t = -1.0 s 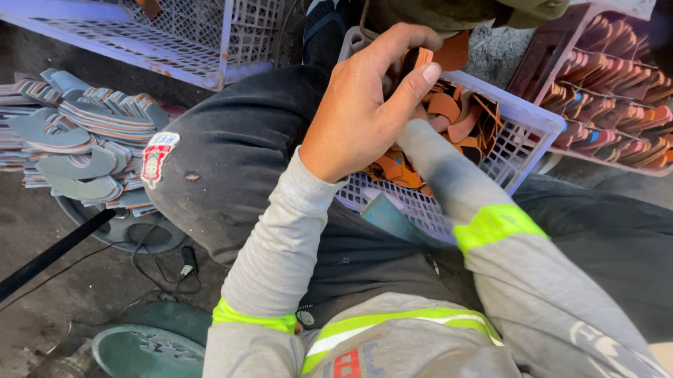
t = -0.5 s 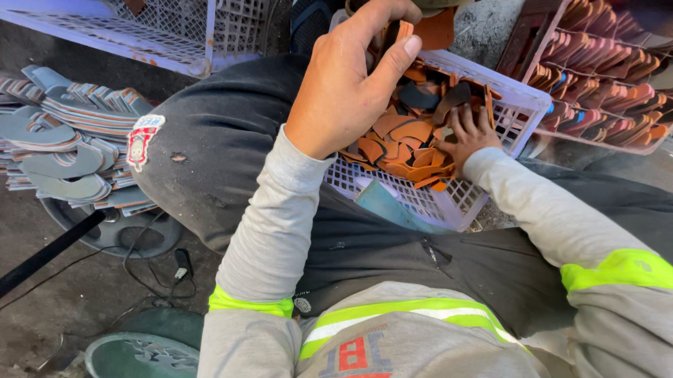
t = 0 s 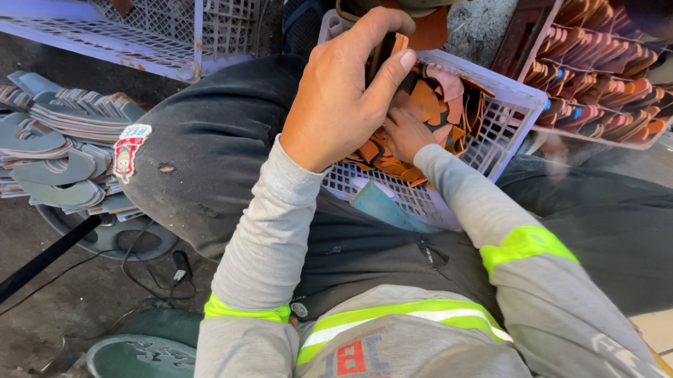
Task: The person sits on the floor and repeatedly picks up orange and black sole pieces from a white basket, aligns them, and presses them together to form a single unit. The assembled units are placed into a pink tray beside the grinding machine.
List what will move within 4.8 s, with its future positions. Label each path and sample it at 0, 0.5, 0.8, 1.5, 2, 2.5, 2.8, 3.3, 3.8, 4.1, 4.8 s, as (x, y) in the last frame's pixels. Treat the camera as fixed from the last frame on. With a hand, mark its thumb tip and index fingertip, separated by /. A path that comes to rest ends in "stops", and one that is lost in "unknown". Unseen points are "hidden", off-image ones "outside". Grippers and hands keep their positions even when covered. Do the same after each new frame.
stack of orange sole pieces: (394, 47) (392, 46) (388, 39) (359, 16) outside (351, 5) outside (362, 61) (444, 108) (448, 131) (438, 151)
few curved orange sole pieces: hidden hidden hidden hidden hidden hidden hidden (406, 95) (478, 144) (476, 140) (475, 182)
left hand: (408, 56)/(404, 33) (406, 52)/(399, 28) (398, 49)/(395, 25) (372, 28)/outside (352, 0)/outside (362, 14)/outside (357, 8)/outside (397, 54)/(378, 48) (478, 121)/(474, 106) (487, 140)/(485, 118) (477, 145)/(478, 124)
right hand: (390, 140)/(381, 117) (400, 140)/(391, 123) (402, 138)/(399, 118) (365, 135)/(362, 121) (338, 68)/(343, 51) (338, 82)/(349, 68) (319, 90)/(330, 77) (398, 102)/(390, 97) (499, 130)/(477, 108) (473, 161)/(493, 125) (463, 213)/(481, 168)

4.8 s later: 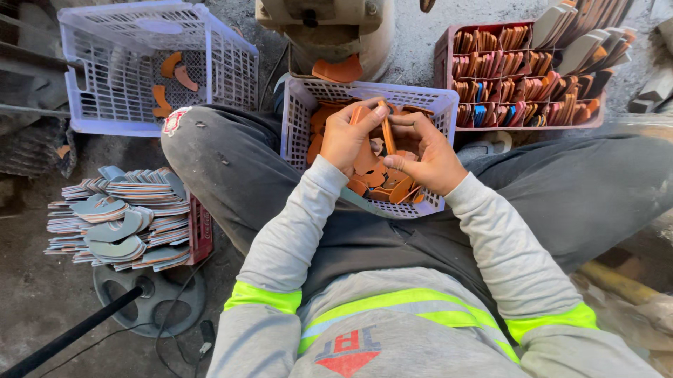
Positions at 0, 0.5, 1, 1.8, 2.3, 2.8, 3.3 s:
few curved orange sole pieces: (388, 133) (401, 113) (398, 115) (391, 107) (389, 109) (390, 111) (385, 115)
left hand: (380, 108)/(384, 100) (372, 99)/(373, 98) (380, 97)/(385, 92) (384, 106)/(387, 80) (383, 103)/(386, 79) (379, 97)/(386, 76) (378, 97)/(380, 85)
right hand: (388, 159)/(389, 123) (429, 106)/(424, 112) (398, 125)/(399, 107) (393, 133)/(394, 93) (389, 139)/(392, 94) (389, 145)/(393, 91) (390, 148)/(383, 97)

